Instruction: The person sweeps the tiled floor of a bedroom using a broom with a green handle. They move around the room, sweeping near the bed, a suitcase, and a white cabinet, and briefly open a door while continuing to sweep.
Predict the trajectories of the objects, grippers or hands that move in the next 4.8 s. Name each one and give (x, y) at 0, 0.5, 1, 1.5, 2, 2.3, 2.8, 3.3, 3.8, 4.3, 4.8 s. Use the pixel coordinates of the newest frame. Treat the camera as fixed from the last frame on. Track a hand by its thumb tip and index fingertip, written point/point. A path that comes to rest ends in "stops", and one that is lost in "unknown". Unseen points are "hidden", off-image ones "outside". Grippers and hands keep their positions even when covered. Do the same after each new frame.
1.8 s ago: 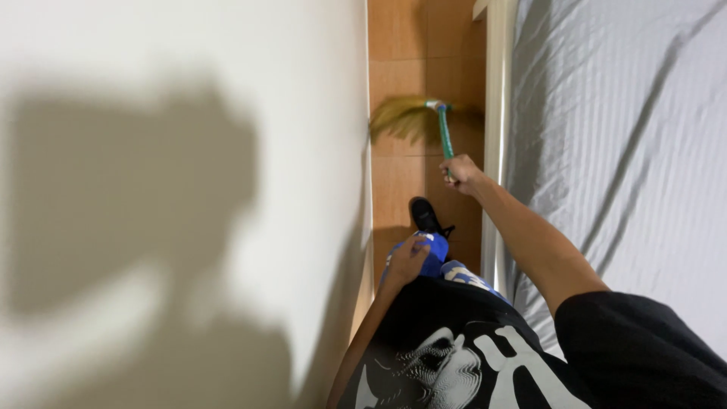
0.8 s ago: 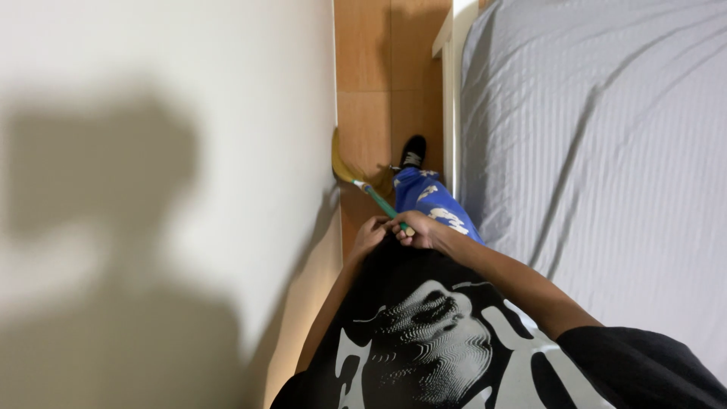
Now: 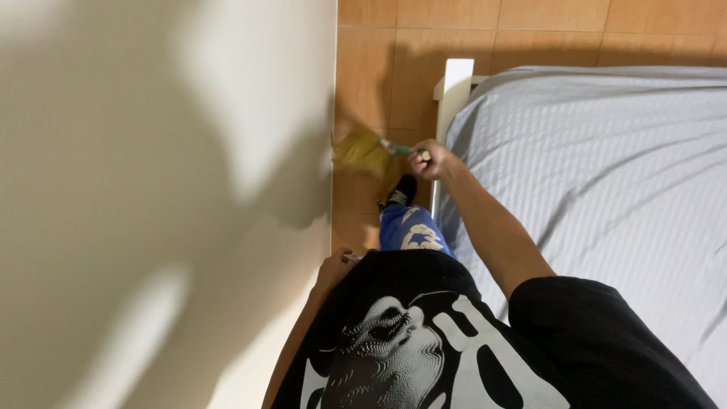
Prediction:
straw broom with green handle: (392, 149) (426, 63) (353, 93) outside outside outside outside outside outside outside outside
left hand: (355, 259)/(350, 251) (366, 210)/(360, 202) (378, 172)/(373, 162) (372, 118)/(370, 111) (350, 94)/(346, 90) (356, 85)/(353, 82) (345, 52)/(341, 53) outside outside outside outside
right hand: (413, 148)/(416, 152) (430, 133)/(432, 136) (406, 158)/(399, 160) (397, 51)/(399, 53) outside outside outside outside outside outside outside

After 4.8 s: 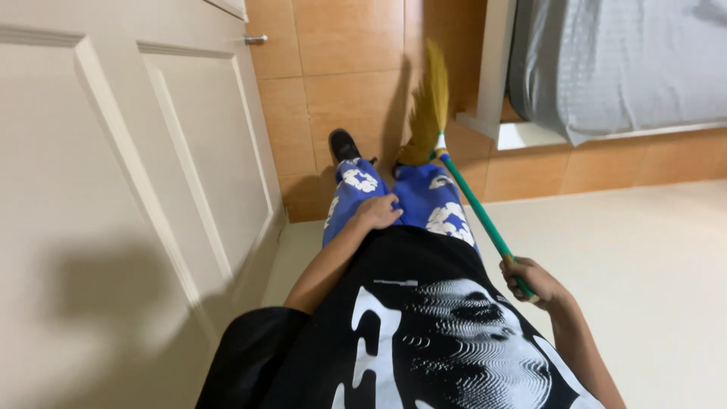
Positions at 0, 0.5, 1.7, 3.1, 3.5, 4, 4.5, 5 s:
straw broom with green handle: (444, 158) (443, 186) (481, 81) (467, 14) (476, 23) outside outside (480, 11)
left hand: (401, 212)/(395, 202) (381, 212)/(376, 202) (376, 160)/(373, 152) (421, 37)/(419, 30) (446, 50)/(449, 45) (430, 29)/(440, 13) (448, 36)/(459, 21) (460, 48)/(468, 36)
right hand: (505, 270)/(503, 270) (447, 251)/(455, 255) (398, 133)/(400, 143) (425, 10)/(422, 18) (426, 36)/(423, 39) (438, 7)/(435, 15) outside (422, 24)/(427, 23)

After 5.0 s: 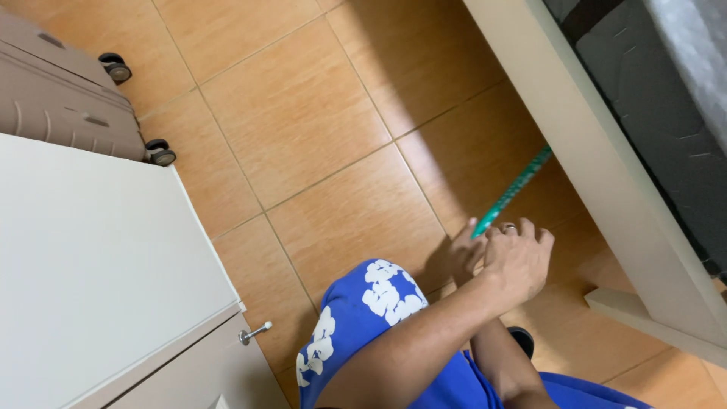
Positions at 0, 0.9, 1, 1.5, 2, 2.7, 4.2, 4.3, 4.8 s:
straw broom with green handle: (525, 176) (414, 78) (459, 91) (379, 90) (528, 174) (403, 35) (479, 55) (475, 53) (409, 41)
left hand: (534, 259)/(536, 230) (518, 262)/(522, 230) (528, 270)/(532, 237) (536, 284)/(544, 250) (538, 283)/(545, 254) (490, 259)/(498, 201) (437, 266)/(440, 213) (441, 269)/(447, 215) (456, 287)/(475, 226)
right hand: (438, 231)/(446, 226) (453, 268)/(466, 263) (452, 264)/(466, 259) (464, 260)/(481, 254) (459, 178)/(477, 173) (416, 122)/(420, 113) (462, 71)/(470, 64) (455, 69)/(460, 63) (380, 114)/(395, 106)

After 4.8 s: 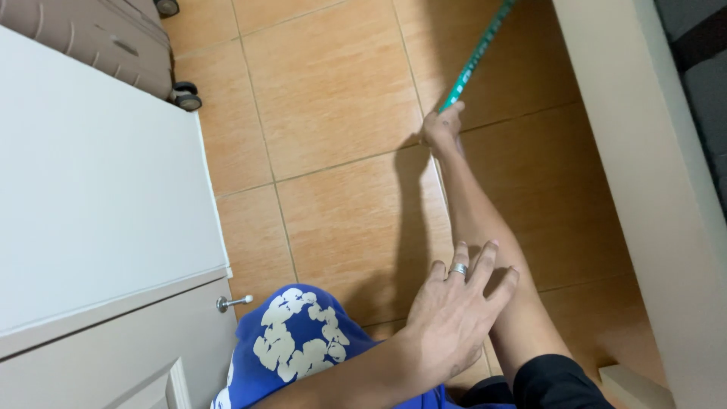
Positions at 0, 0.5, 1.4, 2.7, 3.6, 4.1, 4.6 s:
straw broom with green handle: (486, 40) (404, 42) (99, 6) outside hidden outside outside
left hand: (472, 329)/(513, 268) (493, 323)/(549, 270) outside outside outside outside outside
right hand: (433, 113)/(451, 107) (413, 122)/(424, 117) unknown

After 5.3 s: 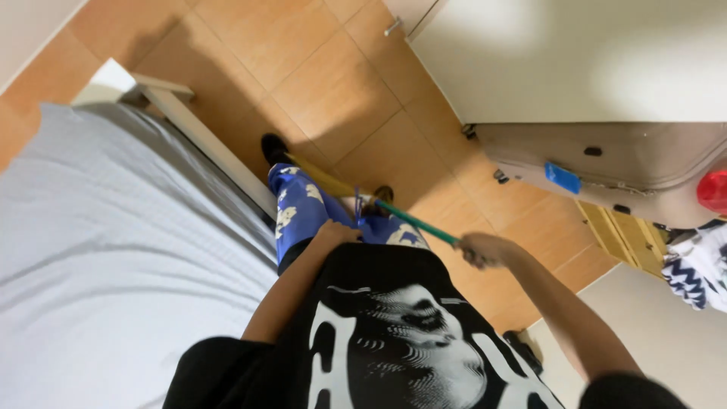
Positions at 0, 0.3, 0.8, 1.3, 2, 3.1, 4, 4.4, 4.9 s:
straw broom with green handle: (377, 202) (384, 151) (370, 94) (272, 170) outside outside outside outside outside
left hand: (360, 243)/(358, 235) (375, 254)/(372, 244) (377, 273)/(374, 260) (359, 250)/(357, 242) (319, 239)/(317, 236) (307, 152)/(303, 155) (254, 60)/(263, 61) (181, 7)/(186, 4) (210, 21)/(224, 30)
right hand: (455, 244)/(457, 250) (424, 180)/(429, 186) (411, 164)/(416, 163) (355, 215)/(358, 211) (356, 89)/(359, 89) (348, 38)/(351, 40) outside outside (265, 14)/(279, 31)

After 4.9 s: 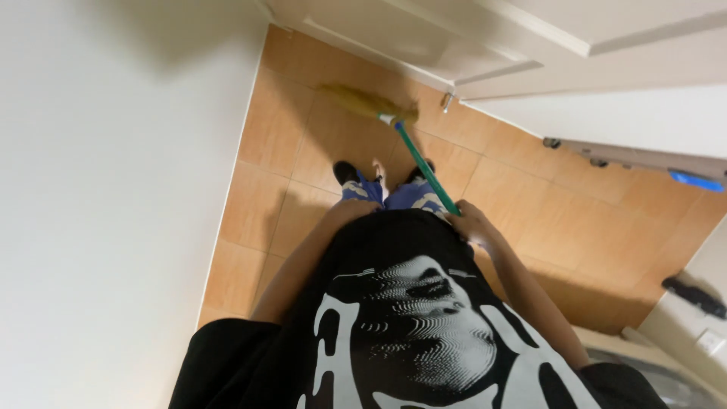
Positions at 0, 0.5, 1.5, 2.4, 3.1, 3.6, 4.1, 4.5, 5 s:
straw broom with green handle: (399, 126) (442, 157) (451, 187) (507, 188) (508, 178) (514, 184) (512, 199) (504, 211) (490, 234)
beige panelled door with metal knob: (511, 40) (511, 40) (511, 40) outside outside outside (441, 23) (379, 69) (288, 157)
left hand: (374, 212)/(380, 209) (393, 225)/(398, 220) (419, 230)/(418, 220) outside outside outside (681, 228)/(672, 220) (606, 298)/(593, 272) (503, 352)/(503, 328)
right hand: (447, 213)/(452, 213) (458, 199)/(465, 207) (449, 260)/(456, 256) (509, 248)/(506, 251) (516, 252)/(514, 254) (521, 258)/(520, 260) (528, 254)/(527, 256) (525, 258)/(525, 261) (512, 277)/(516, 280)

